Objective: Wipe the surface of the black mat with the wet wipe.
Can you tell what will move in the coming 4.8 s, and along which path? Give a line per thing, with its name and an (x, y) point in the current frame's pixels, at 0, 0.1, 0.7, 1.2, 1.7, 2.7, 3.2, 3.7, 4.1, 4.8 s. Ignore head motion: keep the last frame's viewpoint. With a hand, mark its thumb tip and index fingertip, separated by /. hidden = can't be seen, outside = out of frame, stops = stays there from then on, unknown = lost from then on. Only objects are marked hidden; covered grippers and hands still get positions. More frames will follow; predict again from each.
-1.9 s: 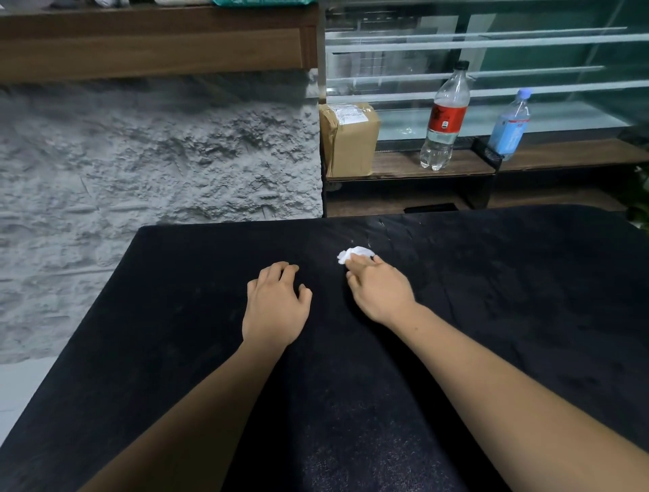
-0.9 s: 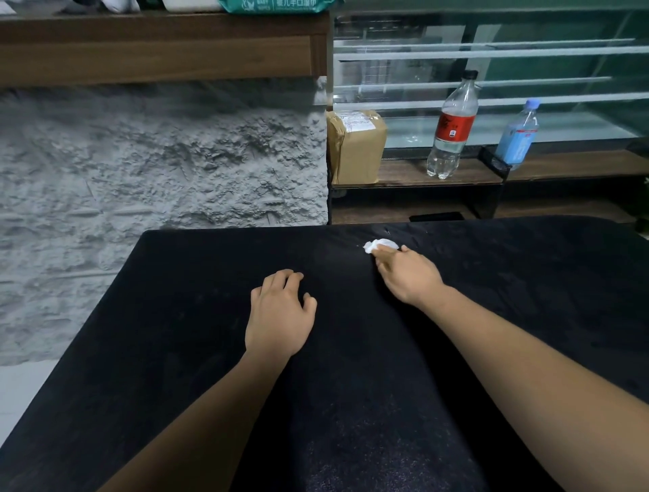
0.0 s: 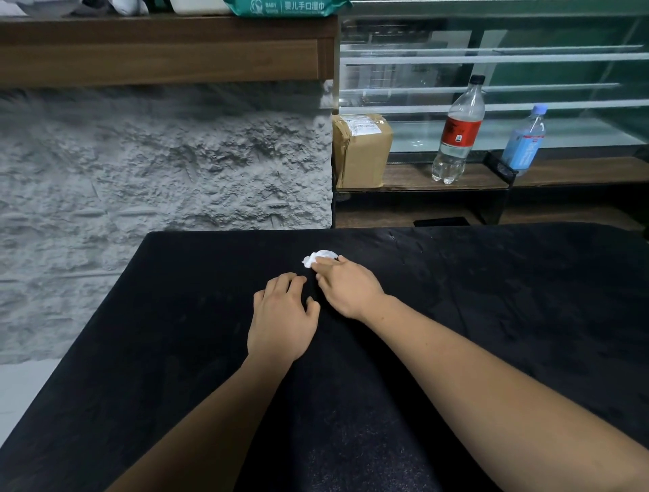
crumpled white wet wipe: (320, 258) (328, 253) (371, 233) (318, 240) (335, 233) (414, 226) (448, 228) (395, 243) (379, 255) (458, 246)
right hand: (322, 272)/(317, 274) (329, 268)/(325, 270) (368, 244)/(358, 241) (313, 253)/(312, 251) (336, 244)/(330, 243) (419, 237)/(402, 228) (452, 238)/(438, 229) (391, 258)/(383, 249) (380, 272)/(370, 266) (461, 260)/(448, 253)

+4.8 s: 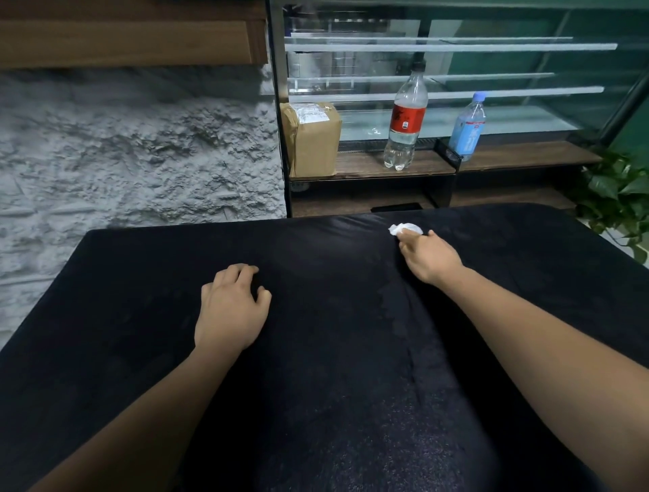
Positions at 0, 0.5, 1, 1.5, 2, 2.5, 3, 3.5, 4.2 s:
crumpled white wet wipe: (406, 229) (371, 247) (351, 271) (409, 251) (392, 263) (360, 290) (421, 266) (402, 281) (375, 307)
right hand: (408, 243)/(397, 237) (369, 268)/(361, 257) (358, 295)/(341, 280) (413, 272)/(399, 259) (393, 286)/(384, 275) (370, 315)/(353, 300) (425, 285)/(408, 273) (405, 306)/(388, 291) (386, 336)/(366, 317)

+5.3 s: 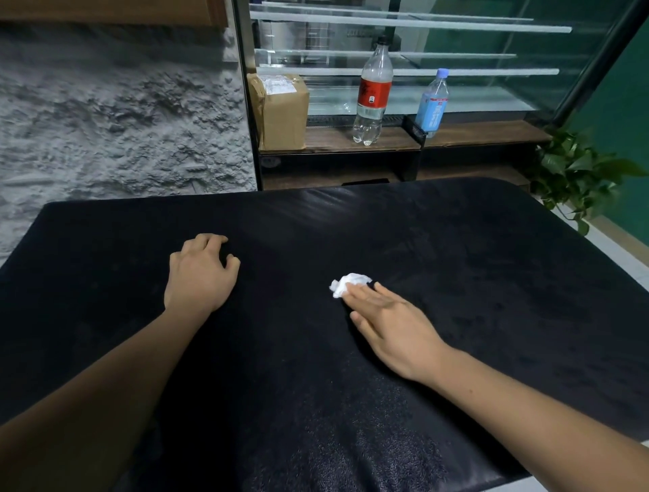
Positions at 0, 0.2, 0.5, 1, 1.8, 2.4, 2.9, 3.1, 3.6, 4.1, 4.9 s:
crumpled white wet wipe: (351, 283) (336, 298) (352, 290) (413, 270) (359, 324) (409, 307) (424, 316) (403, 335) (385, 355) (450, 337) (454, 340)
left hand: (229, 254)/(222, 242) (229, 254)/(222, 242) (229, 253)/(222, 241) (229, 254)/(222, 243) (229, 255)/(221, 244) (228, 254)/(221, 243) (228, 256)/(220, 244) (227, 256)/(219, 246) (226, 258)/(219, 246) (225, 259)/(223, 251) (357, 333)/(350, 303)
right hand: (358, 311)/(344, 293) (344, 328)/(331, 304) (362, 317)/(347, 296) (420, 293)/(405, 281) (369, 359)/(353, 333) (419, 335)/(402, 313) (431, 348)/(415, 323) (412, 371)/(393, 341) (400, 393)/(378, 361) (461, 371)/(440, 343) (463, 373)/(442, 346)

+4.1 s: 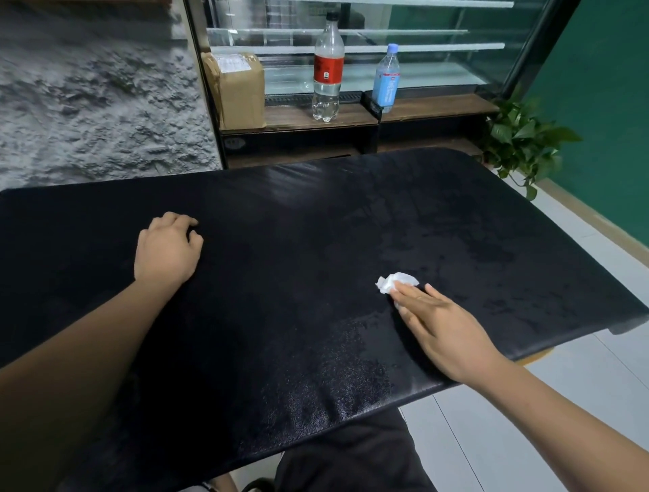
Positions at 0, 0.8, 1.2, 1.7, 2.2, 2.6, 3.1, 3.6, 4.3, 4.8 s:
crumpled white wet wipe: (396, 281) (405, 289) (406, 295) (356, 361) (394, 336) (429, 321) (382, 386) (390, 383) (439, 362) (397, 421)
left hand: (191, 233)/(190, 225) (317, 287)/(310, 262) (317, 290)/(311, 267) stops
right hand: (405, 307)/(389, 288) (407, 310)/(391, 291) (404, 312)/(389, 295) (356, 373)/(339, 343) (395, 344)/(377, 321) (428, 331)/(411, 313) (380, 391)/(362, 360) (390, 389)/(369, 361) (435, 371)/(414, 350) (390, 425)/(370, 390)

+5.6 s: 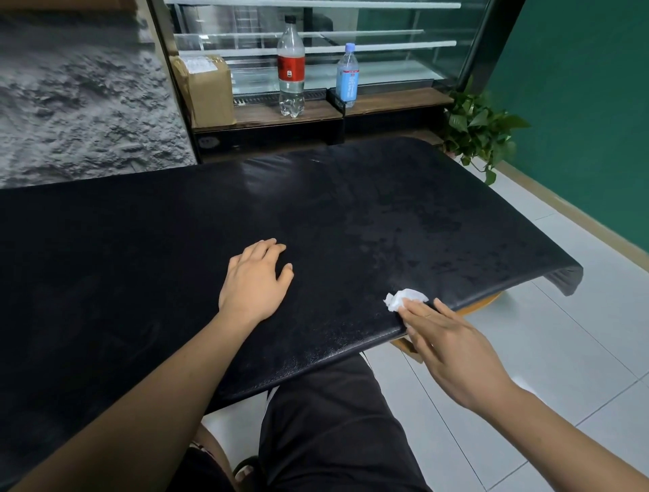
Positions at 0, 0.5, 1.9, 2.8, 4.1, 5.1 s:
crumpled white wet wipe: (406, 299) (338, 274) outside stops
large black mat: (237, 240) (237, 240) (232, 249) (228, 240) (228, 236) (185, 253)
left hand: (286, 263)/(280, 246) (278, 269)/(273, 251) (261, 380)/(270, 332) (240, 360)/(259, 317) (220, 347)/(271, 296) (110, 396)/(169, 342)
right hand: (418, 326)/(398, 314) (356, 296)/(343, 280) (319, 360)/(312, 314) (412, 285)/(393, 317) (395, 249)/(395, 238) (320, 281)/(317, 272)

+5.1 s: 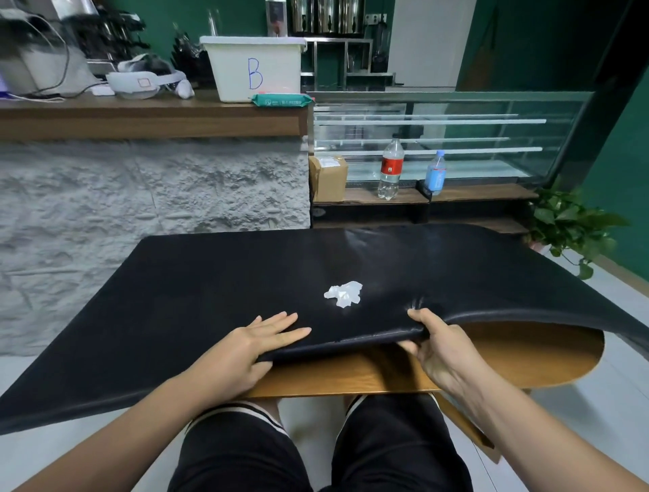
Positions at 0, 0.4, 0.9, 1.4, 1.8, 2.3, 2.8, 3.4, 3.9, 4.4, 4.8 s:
crumpled white wet wipe: (345, 294) (345, 294) (345, 294) (345, 294) (345, 294) (273, 339) (286, 349) (328, 371) (331, 374) (391, 357) (387, 358)
large black mat: (309, 282) (288, 284) (271, 287) (273, 294) stops
left hand: (263, 358)/(308, 328) (217, 375)/(264, 342) (176, 386)/(225, 355) (191, 408)/(224, 370) (227, 386)/(236, 359) (242, 353)/(250, 334) (266, 352)/(270, 330) (297, 365)/(307, 353) (298, 372)/(307, 360) stops
right hand: (408, 314)/(404, 308) (367, 326)/(364, 322) (327, 346)/(324, 347) (321, 361)/(317, 379) (313, 369)/(300, 420) (265, 378)/(260, 346) (286, 373)/(283, 366) (332, 397)/(325, 389) (340, 409)/(325, 384) (397, 387)/(380, 353) (389, 397)/(376, 364)

